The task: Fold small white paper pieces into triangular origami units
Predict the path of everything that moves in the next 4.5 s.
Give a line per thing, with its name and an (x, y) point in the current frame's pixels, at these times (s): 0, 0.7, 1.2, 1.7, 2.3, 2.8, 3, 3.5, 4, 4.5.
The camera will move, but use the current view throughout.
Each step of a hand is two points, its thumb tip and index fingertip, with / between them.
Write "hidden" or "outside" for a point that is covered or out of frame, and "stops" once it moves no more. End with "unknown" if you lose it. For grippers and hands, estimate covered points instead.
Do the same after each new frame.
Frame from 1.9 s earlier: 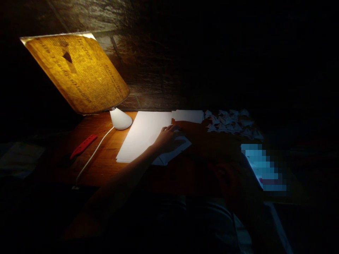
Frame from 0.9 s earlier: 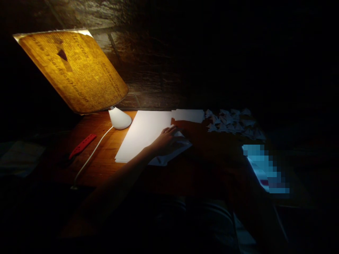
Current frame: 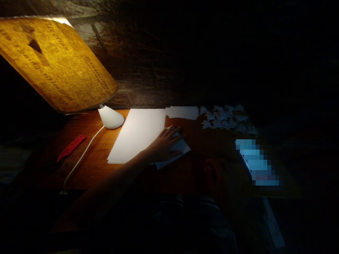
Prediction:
left hand: (181, 153)/(185, 135) (181, 154)/(185, 135) (180, 159)/(189, 140) (181, 160)/(189, 140) stops
right hand: (207, 166)/(204, 162) (204, 160)/(201, 158) (205, 158)/(200, 157) (204, 158)/(200, 157) (202, 155)/(198, 153) (208, 154)/(205, 152) (204, 153)/(201, 152) (197, 147)/(196, 146) (198, 146)/(196, 145) (202, 145)/(202, 143)

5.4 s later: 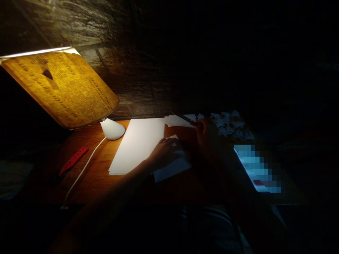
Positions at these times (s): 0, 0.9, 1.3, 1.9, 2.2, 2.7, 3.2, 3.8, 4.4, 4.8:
white paper piece: (172, 161) (172, 162) (172, 162) (171, 161) (172, 158) (174, 160) (176, 153) (173, 149) (174, 139) (176, 138)
red-handled knife: (190, 121) (205, 110) (196, 118) (186, 122) stops
left hand: (181, 155)/(183, 150) (183, 127)/(185, 118) (173, 139)/(173, 131) (176, 147)/(176, 134) (174, 143)/(175, 136) (172, 138)/(170, 137) (168, 133)/(166, 133) (164, 132)/(164, 132) (165, 131)/(162, 135) (166, 130)/(161, 136)
right hand: (197, 126)/(195, 125) (209, 116)/(208, 118) (199, 119)/(197, 119) (189, 123)/(189, 123) (185, 134)/(181, 135) (175, 142)/(178, 145) (180, 135)/(185, 140) unknown

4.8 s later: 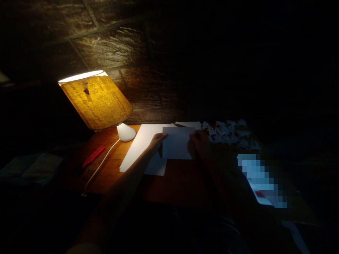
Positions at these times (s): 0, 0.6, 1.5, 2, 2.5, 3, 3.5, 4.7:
left hand: (171, 135)/(167, 140) (168, 132)/(164, 140) (169, 132)/(168, 137) (169, 134)/(169, 131) (170, 137)/(171, 135) (170, 137)/(171, 137) (170, 137)/(171, 137) (165, 131)/(166, 133)

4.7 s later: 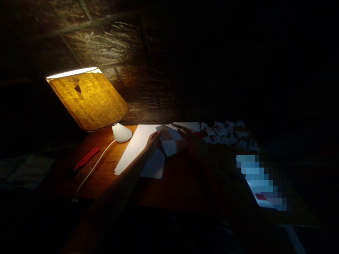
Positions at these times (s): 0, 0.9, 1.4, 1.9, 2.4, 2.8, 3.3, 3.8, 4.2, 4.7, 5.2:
white paper piece: (172, 140) (171, 137) (175, 135) (176, 143) (174, 140) (175, 143) (177, 143) (179, 140) (176, 141) (171, 144) (168, 145)
left hand: (162, 132)/(163, 133) (167, 136)/(167, 136) (165, 136)/(166, 133) (165, 139)/(166, 138) (165, 135)/(163, 134) (169, 136)/(166, 137) (162, 128)/(168, 131) (174, 145)/(172, 139) (177, 151)/(176, 137) (176, 144)/(172, 140) (173, 141)/(168, 140)
right hand: (187, 141)/(177, 131) (177, 142)/(178, 128) (186, 135)/(188, 141) (188, 138)/(183, 137) (190, 135)/(187, 129) (186, 135)/(186, 140) (188, 139)/(186, 135) (199, 127)/(189, 127) (180, 140)/(182, 137) (173, 144)/(176, 147) (170, 152)/(170, 150)

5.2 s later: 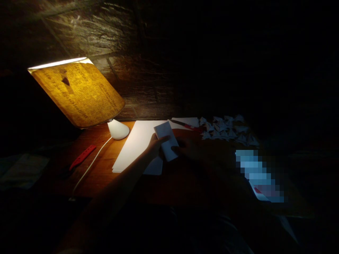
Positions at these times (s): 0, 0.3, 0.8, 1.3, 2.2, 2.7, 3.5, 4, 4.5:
white paper piece: (167, 141) (166, 141) (167, 142) (175, 150) (176, 153) (176, 154) (175, 153) (169, 143) (169, 143)
left hand: (171, 137)/(167, 136) (171, 137)/(166, 136) (171, 137)/(167, 137) (179, 148)/(175, 144) (181, 152)/(178, 145) (179, 151)/(176, 144) (180, 147)/(177, 145) (172, 136)/(168, 138) (171, 137)/(167, 138)
right hand: (169, 149)/(169, 146) (168, 146)/(169, 149) (168, 147)/(171, 151) (174, 135)/(179, 145) (176, 134)/(184, 144) (177, 133)/(184, 144) (178, 132)/(184, 144) (169, 142)/(178, 148) (169, 142)/(178, 149)

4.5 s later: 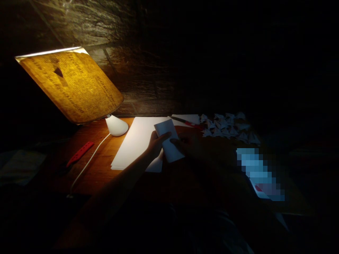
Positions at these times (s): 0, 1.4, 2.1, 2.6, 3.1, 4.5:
white paper piece: (169, 140) (173, 139) (179, 134) (180, 132) (181, 130) (170, 121)
left hand: (172, 134)/(167, 136) (172, 133)/(169, 138) (173, 131)/(168, 140) (176, 134)/(171, 142) (179, 136)/(174, 144) (170, 129)/(167, 138)
right hand: (170, 139)/(178, 146) (173, 135)/(177, 143) (179, 131)/(181, 138) (181, 129)/(187, 138) (183, 127)/(190, 138) (177, 132)/(185, 141)

